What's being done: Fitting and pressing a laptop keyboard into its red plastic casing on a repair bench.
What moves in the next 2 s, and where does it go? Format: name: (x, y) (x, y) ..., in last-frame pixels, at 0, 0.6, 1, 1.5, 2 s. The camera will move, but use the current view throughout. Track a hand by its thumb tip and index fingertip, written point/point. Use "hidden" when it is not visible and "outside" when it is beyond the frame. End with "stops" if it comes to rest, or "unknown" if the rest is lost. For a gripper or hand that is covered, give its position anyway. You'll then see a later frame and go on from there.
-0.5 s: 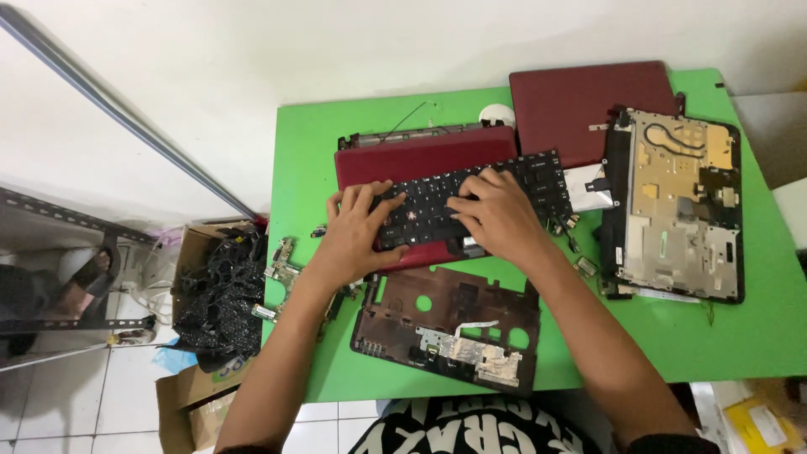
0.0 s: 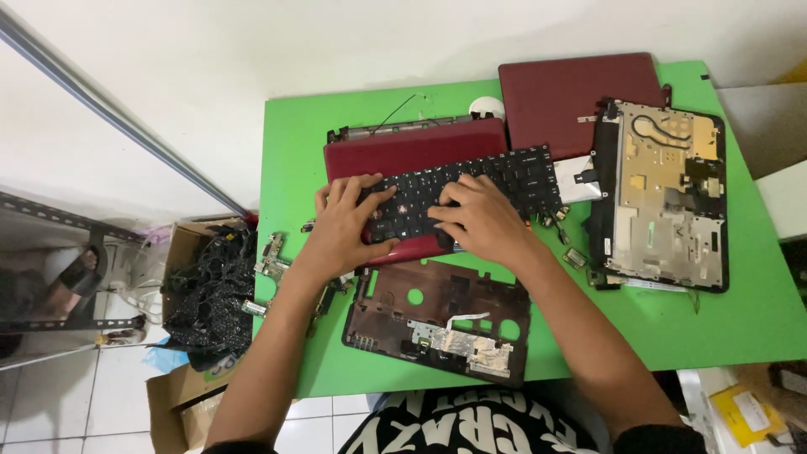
left hand: (393, 248)/(393, 193) (394, 247)/(394, 194) (391, 252)/(388, 184) (393, 250)/(378, 165) (397, 251)/(354, 156)
right hand: (438, 223)/(432, 218) (498, 204)/(492, 198) (580, 198)/(574, 181) (487, 205)/(476, 198) (409, 194)/(403, 192)

